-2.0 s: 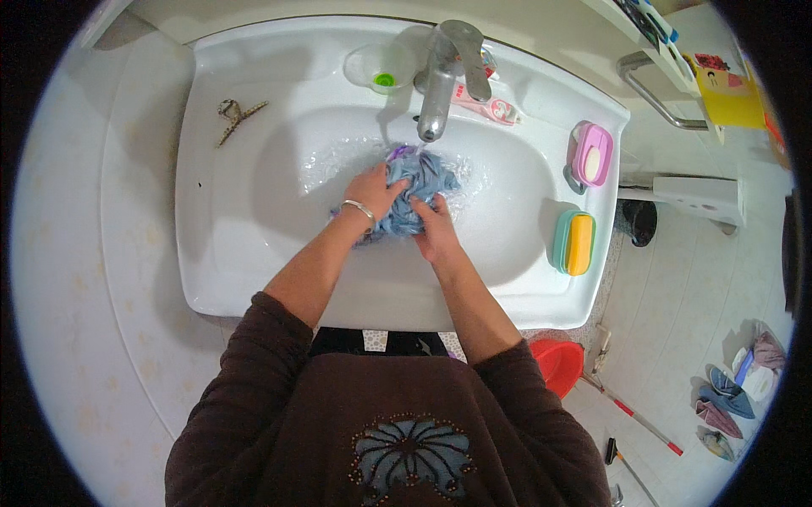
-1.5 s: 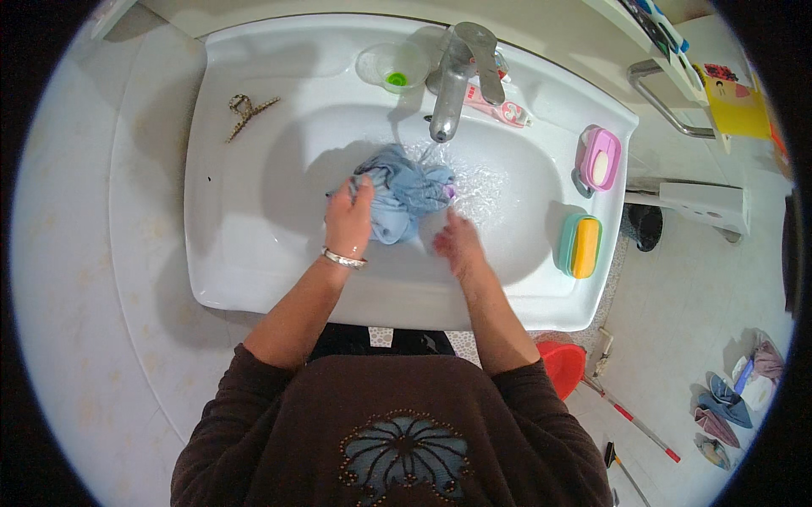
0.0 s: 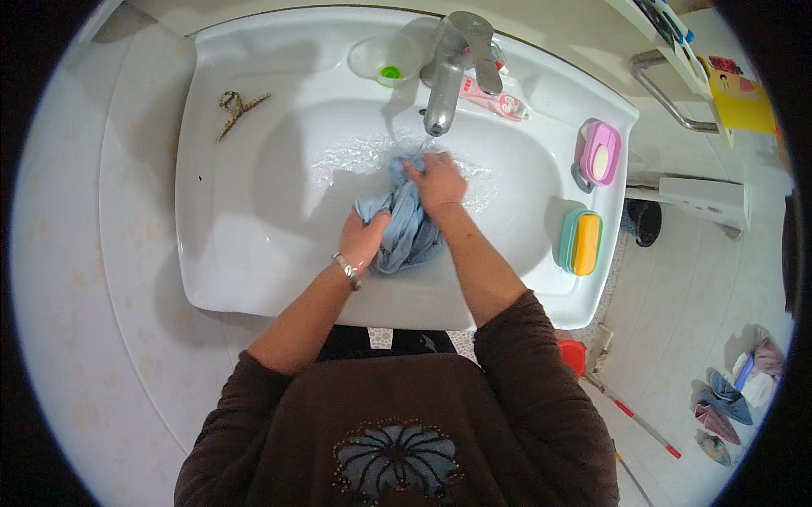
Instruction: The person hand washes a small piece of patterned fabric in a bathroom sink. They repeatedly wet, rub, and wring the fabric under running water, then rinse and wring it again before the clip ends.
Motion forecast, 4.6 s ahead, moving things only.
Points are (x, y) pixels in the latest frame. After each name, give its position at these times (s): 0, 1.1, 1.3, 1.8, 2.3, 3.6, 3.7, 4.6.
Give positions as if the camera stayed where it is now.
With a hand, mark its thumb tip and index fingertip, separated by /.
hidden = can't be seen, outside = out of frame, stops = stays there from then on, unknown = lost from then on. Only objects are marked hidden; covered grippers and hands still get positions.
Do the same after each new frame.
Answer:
light blue fabric with purple flowers: (403, 222) (412, 208) (411, 205) (427, 229) (423, 192) (416, 195) (404, 184) (401, 185)
left hand: (389, 212)/(380, 209) (386, 222)/(383, 219) (381, 233)/(381, 203) (394, 221)/(393, 202) (391, 219)/(396, 195) (380, 219)/(387, 207) (351, 219)/(363, 195) (403, 210)/(394, 173)
right hand: (406, 165)/(424, 163) (405, 177)/(410, 174) (429, 173)/(445, 160) (406, 259)/(407, 236) (405, 179)/(416, 165) (425, 159)/(439, 162) (435, 170)/(458, 152) (417, 211)/(420, 182)

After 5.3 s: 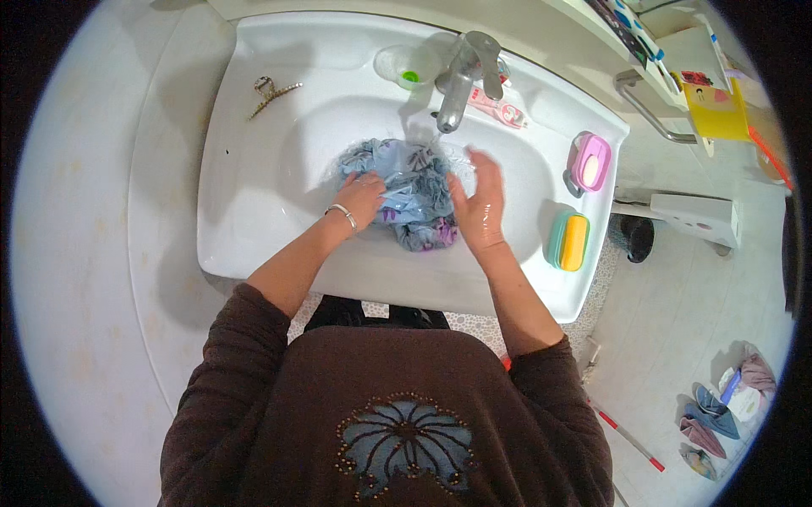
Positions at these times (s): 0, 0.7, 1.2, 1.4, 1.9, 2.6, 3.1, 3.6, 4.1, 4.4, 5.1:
light blue fabric with purple flowers: (403, 190) (411, 182) (407, 208) (389, 221) (391, 187) (384, 200) (406, 193) (373, 199) (408, 192) (368, 196) (414, 190)
left hand: (378, 202)/(384, 189) (395, 203)/(391, 190) (386, 172)/(410, 179) (382, 174)/(405, 178) (354, 189)/(325, 163) (356, 170)/(382, 171) (374, 195)/(374, 187) (359, 154)/(386, 162) (376, 183)/(359, 177) (343, 147)/(372, 153) (386, 196)/(376, 171)
right hand: (447, 186)/(460, 157) (445, 203)/(462, 188) (480, 162)/(468, 165) (429, 170)/(419, 175) (430, 189)/(456, 162) (360, 193)/(367, 189) (417, 175)/(449, 164) (353, 189)/(365, 175) (431, 181)/(454, 170) (348, 208)/(355, 182) (428, 184)/(442, 169)

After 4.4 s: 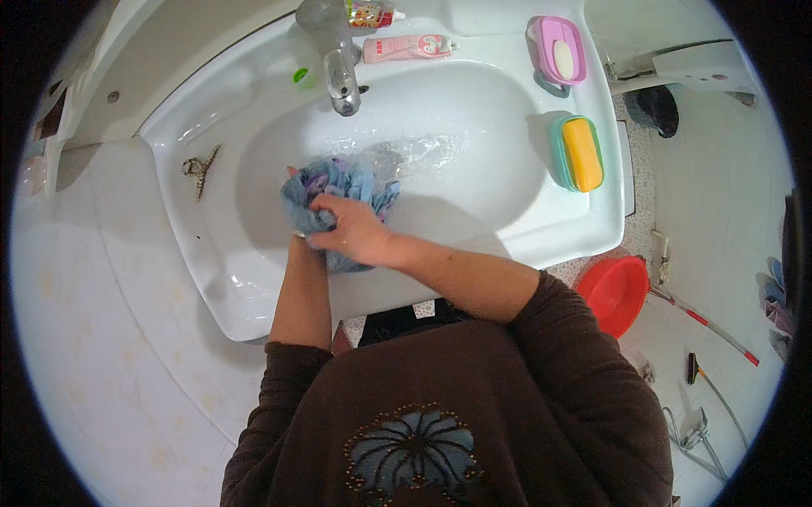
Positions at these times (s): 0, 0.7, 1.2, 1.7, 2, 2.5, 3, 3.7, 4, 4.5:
light blue fabric with purple flowers: (340, 205) (386, 174) (343, 194) (390, 193) (360, 200) (358, 172) (366, 183) (338, 203) (390, 177) (338, 214)
left hand: (297, 170)/(327, 159) (356, 197)/(338, 176) (304, 170)/(336, 151) (348, 218)/(340, 198) (314, 197)/(309, 171) (333, 172)/(343, 166) (340, 184)/(351, 175) (315, 178)/(336, 160) (364, 185)/(353, 179) (291, 174)/(331, 164)
right hand: (319, 232)/(317, 202) (397, 161)/(409, 135) (325, 222)/(334, 210) (419, 174)/(420, 160) (394, 159)/(394, 161) (364, 175)/(373, 147) (363, 163)/(385, 163) (318, 217)/(329, 202) (393, 149)/(401, 132) (317, 227)/(318, 212)

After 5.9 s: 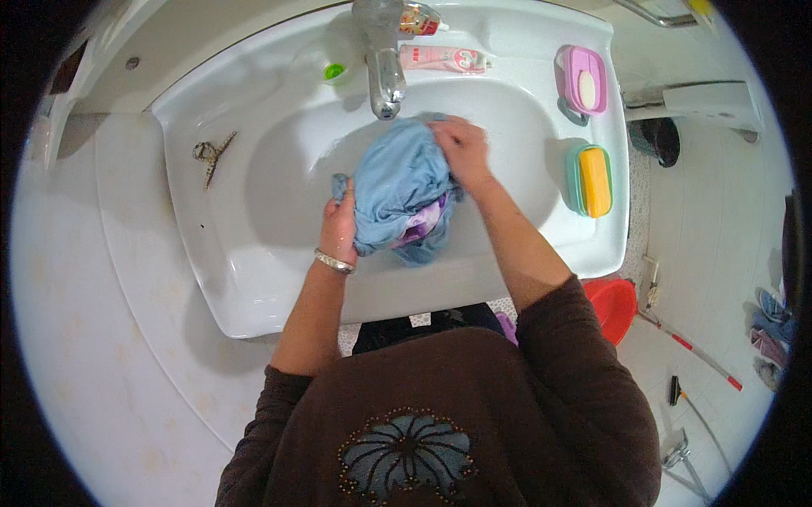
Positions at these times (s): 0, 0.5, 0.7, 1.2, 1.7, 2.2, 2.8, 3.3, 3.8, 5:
light blue fabric with purple flowers: (401, 190) (343, 204) (373, 187) (373, 182) (382, 186) (354, 196) (377, 178) (393, 189) (393, 174) (396, 193)
left hand: (347, 187)/(356, 188) (325, 174)/(344, 165) (347, 173)/(359, 166) (345, 171)/(362, 177) (296, 190)/(304, 193) (354, 170)/(360, 153) (355, 184)/(348, 185) (355, 205)/(363, 208) (381, 188)/(372, 141) (370, 240)/(362, 225)
right hand: (435, 133)/(436, 130) (333, 199)/(339, 185) (373, 153)/(389, 146) (395, 186)/(398, 152) (480, 177)/(457, 158) (345, 219)/(346, 190) (423, 169)/(422, 138) (436, 137)/(442, 130) (407, 201)/(407, 151) (479, 161)/(479, 149)

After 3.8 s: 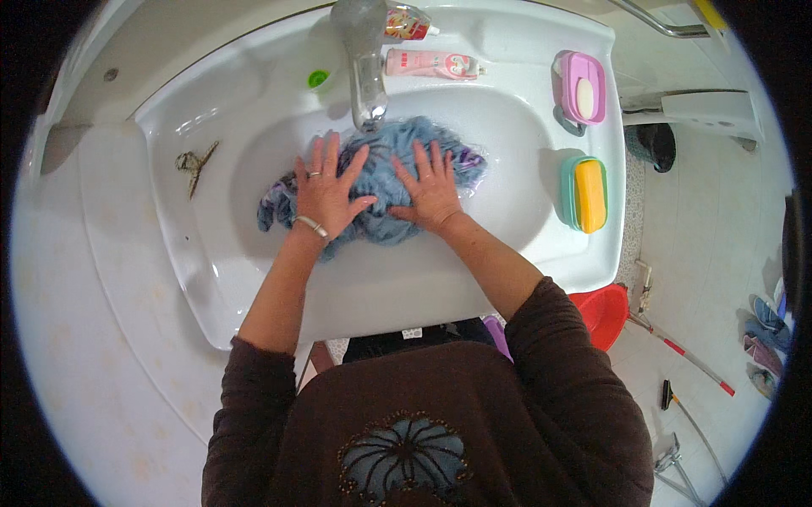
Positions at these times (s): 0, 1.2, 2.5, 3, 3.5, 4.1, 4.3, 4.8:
light blue fabric with purple flowers: (381, 184) (383, 203) (402, 237) (387, 229) (367, 250) (397, 219) (370, 228) (356, 200)
left hand: (368, 199)/(359, 151) (356, 251)/(349, 235) (396, 266)/(380, 204) (360, 235)/(365, 216) (324, 252)/(316, 220) (388, 245)/(383, 200) (322, 236)/(315, 197) (318, 185)/(351, 181)
right hand: (395, 211)/(396, 160) (470, 171)/(470, 158) (436, 227)/(417, 206) (435, 243)/(442, 191) (422, 248)/(417, 219) (438, 178)/(433, 179) (410, 175)/(388, 183) (364, 205)/(364, 173)

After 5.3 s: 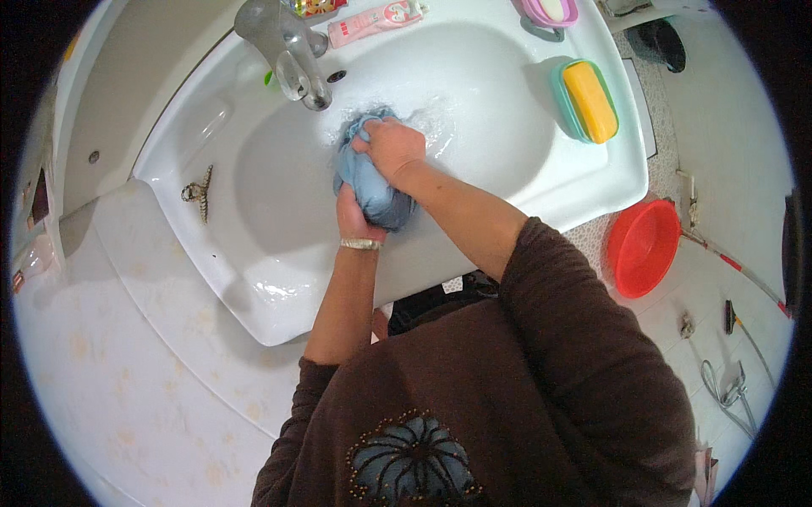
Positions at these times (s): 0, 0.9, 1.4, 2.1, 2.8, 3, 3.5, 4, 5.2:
light blue fabric with purple flowers: (373, 175) (358, 200) (298, 169) (500, 163) (388, 139) (358, 152) (398, 164) (388, 153) (387, 141)
left hand: (345, 177)/(357, 166) (326, 193)/(348, 178) (252, 277)/(242, 268) (331, 198)/(337, 189) (316, 180)/(343, 178) (308, 170)/(345, 154) (368, 179)/(348, 166) (395, 193)/(378, 163) (374, 173)/(372, 172)
right hand: (359, 143)/(374, 134) (324, 177)/(345, 165) (244, 189)/(256, 160) (556, 228)/(544, 211) (415, 118)/(429, 78) (376, 162)/(372, 128) (402, 147)/(411, 110) (357, 139)/(374, 95) (366, 142)/(381, 134)

